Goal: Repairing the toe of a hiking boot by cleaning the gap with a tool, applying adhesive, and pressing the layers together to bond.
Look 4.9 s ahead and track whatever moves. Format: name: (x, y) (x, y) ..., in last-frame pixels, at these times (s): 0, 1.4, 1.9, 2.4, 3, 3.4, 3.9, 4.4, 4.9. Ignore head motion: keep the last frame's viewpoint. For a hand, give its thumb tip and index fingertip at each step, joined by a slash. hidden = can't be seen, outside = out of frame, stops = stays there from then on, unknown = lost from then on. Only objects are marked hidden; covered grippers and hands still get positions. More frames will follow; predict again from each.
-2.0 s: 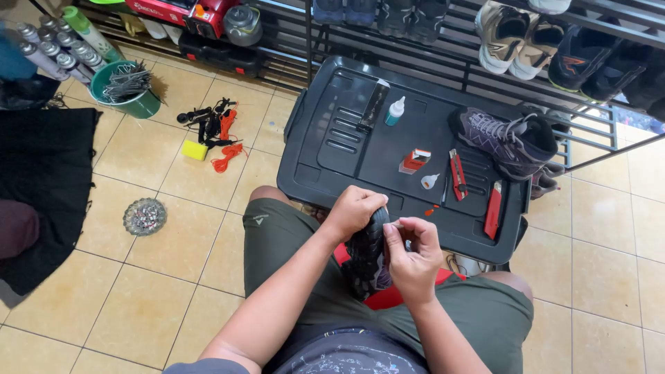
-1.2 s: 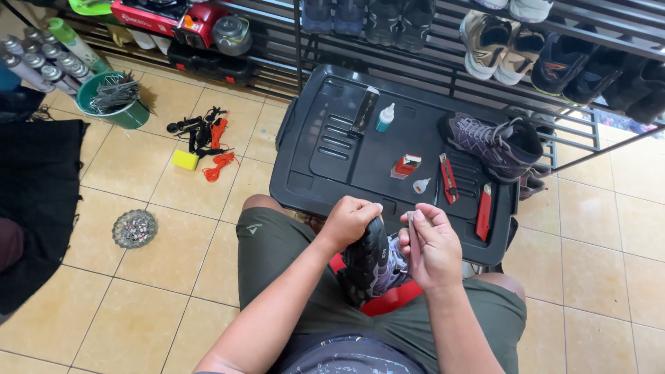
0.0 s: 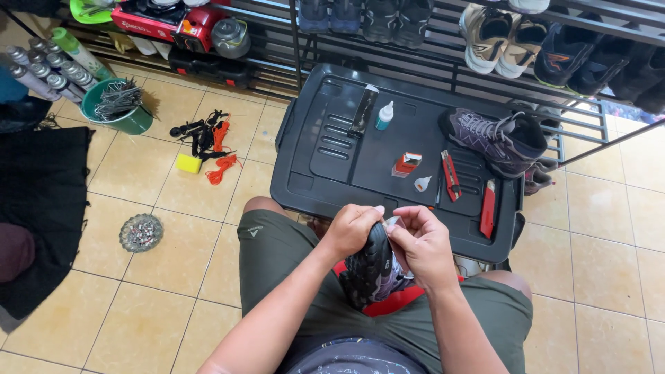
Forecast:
purple and grey hiking boot: (374, 270) (403, 287) (407, 277) (413, 276) (431, 302) (433, 307) (438, 309) stops
small folded piece of sandpaper: (393, 224) hidden (426, 222) (496, 233) (461, 231) (457, 237) (470, 237) (498, 235) (468, 244)
left hand: (382, 210)/(385, 229) (420, 236)/(422, 238) (402, 246)/(392, 207) (408, 216)/(420, 190) (449, 244)/(454, 218) (454, 247)/(461, 220) (464, 253)/(468, 222) (458, 254)/(466, 224) (454, 253)/(461, 230)
right hand: (387, 228)/(393, 213) (408, 230)/(407, 223) (427, 222)/(428, 215) (489, 223)/(493, 215) (466, 238)/(461, 225) (471, 237)/(454, 229) (495, 239)/(473, 235) (501, 238)/(494, 228) (476, 241)/(467, 238)

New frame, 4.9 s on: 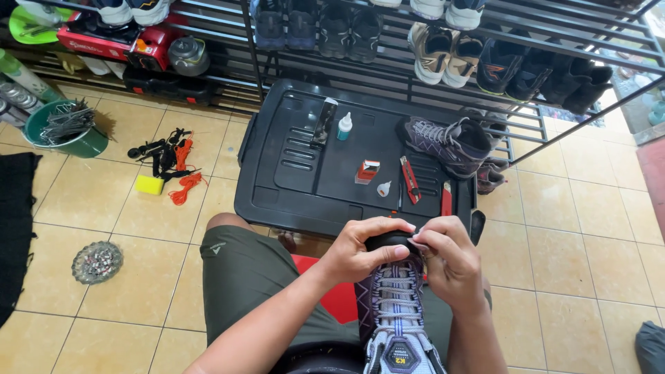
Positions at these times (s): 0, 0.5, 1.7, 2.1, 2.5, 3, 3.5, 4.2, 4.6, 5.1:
purple and grey hiking boot: (395, 310) (393, 306) (389, 306) (390, 307) (386, 306) (378, 298) (379, 299) (386, 303) (387, 302) (393, 303)
small folded piece of sandpaper: (418, 243) (415, 241) (409, 236) (409, 236) (405, 235) (387, 235) (396, 235) (411, 236) (413, 256) hidden
left hand: (406, 252)/(412, 231) (405, 251)/(409, 229) (394, 248)/(401, 228) (396, 249)/(402, 231) (391, 249)/(396, 231) (381, 243)/(386, 225) (383, 245)/(386, 227) (390, 247)/(394, 229) (389, 247)/(393, 228) (400, 246)/(403, 227)
right hand: (425, 240)/(417, 238) (423, 238)/(413, 237) (409, 230)/(403, 233) (408, 231)/(402, 235) (415, 238)/(401, 234) (400, 232)/(386, 232) (412, 230)/(397, 230) (416, 237)/(407, 233) (417, 257)/(408, 257) (414, 233)/(400, 234)

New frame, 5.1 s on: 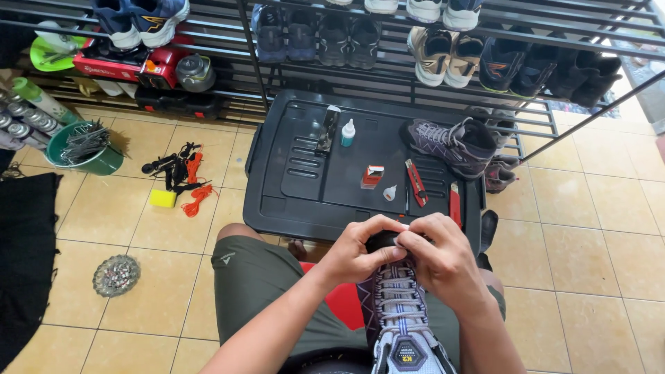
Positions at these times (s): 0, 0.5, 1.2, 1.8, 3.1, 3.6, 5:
purple and grey hiking boot: (399, 310) (398, 306) (366, 289) (362, 239) (342, 258) (344, 264) (387, 256)
left hand: (404, 252)/(406, 233) (404, 249)/(408, 227) (336, 226)/(333, 216) (297, 209)/(295, 209) (299, 216)/(297, 213) (301, 218)/(295, 215) (323, 231)/(320, 234)
right hand: (417, 239)/(402, 241) (448, 246)/(427, 235) (434, 228)/(449, 219) (396, 281)/(394, 239) (363, 302)/(365, 270) (365, 304)/(376, 245) (440, 258)/(418, 235)

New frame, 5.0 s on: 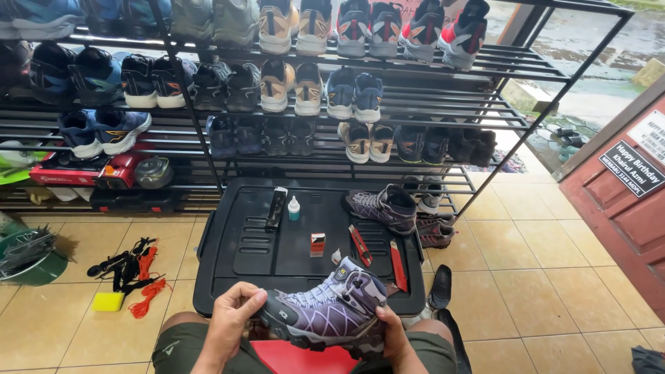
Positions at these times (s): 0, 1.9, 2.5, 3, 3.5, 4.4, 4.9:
purple and grey hiking boot: (327, 312) (367, 336) (307, 359) outside outside outside outside
left hand: (263, 295)/(261, 299) (339, 298)/(325, 361) (319, 302)/(277, 346) (316, 312)/(318, 325) (315, 333)/(318, 346) (309, 334)/(321, 336) (294, 337)/(313, 328)
right hand: (377, 307)/(358, 291) outside/(375, 358) (345, 333)/(340, 324) (308, 349)/(306, 326) (319, 347)/(306, 349) (314, 340)/(303, 351) (299, 343)/(297, 359)

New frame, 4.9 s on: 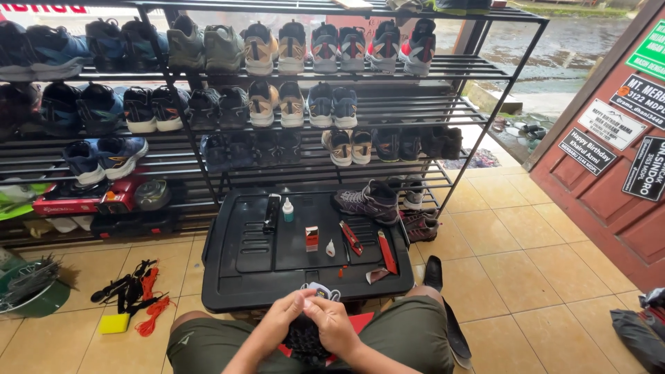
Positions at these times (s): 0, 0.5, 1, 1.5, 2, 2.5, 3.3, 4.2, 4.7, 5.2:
left hand: (302, 294)/(317, 292) (320, 301)/(316, 320) (320, 300)/(312, 319) (321, 296)/(307, 314) (323, 296)/(308, 314) (324, 294)/(305, 313) (323, 295)/(307, 314) stops
right hand: (306, 302)/(305, 316) (304, 312)/(301, 324) (305, 310)/(302, 323) (309, 307)/(307, 321) (309, 307)/(310, 321) (310, 306)/(308, 321) (310, 307)/(318, 324) stops

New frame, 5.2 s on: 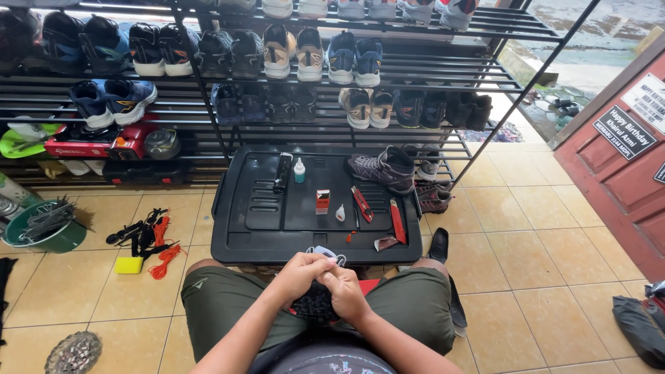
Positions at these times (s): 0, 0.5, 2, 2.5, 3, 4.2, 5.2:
purple and grey hiking boot: (317, 293) (317, 292) (318, 290) (312, 283) (312, 280) (349, 245) (346, 243)
left hand: (334, 260)/(321, 278) (334, 259)/(321, 277) (334, 253)/(337, 262) (329, 298)/(298, 256) (336, 297)/(301, 253) (249, 220)/(295, 220) (298, 240)/(274, 221)
right hand: (322, 271)/(324, 284) (322, 270)/(326, 285) (322, 263)/(316, 270) (316, 265)/(303, 265) (314, 259)/(301, 259) (400, 252)/(376, 237) (395, 260)/(376, 240)

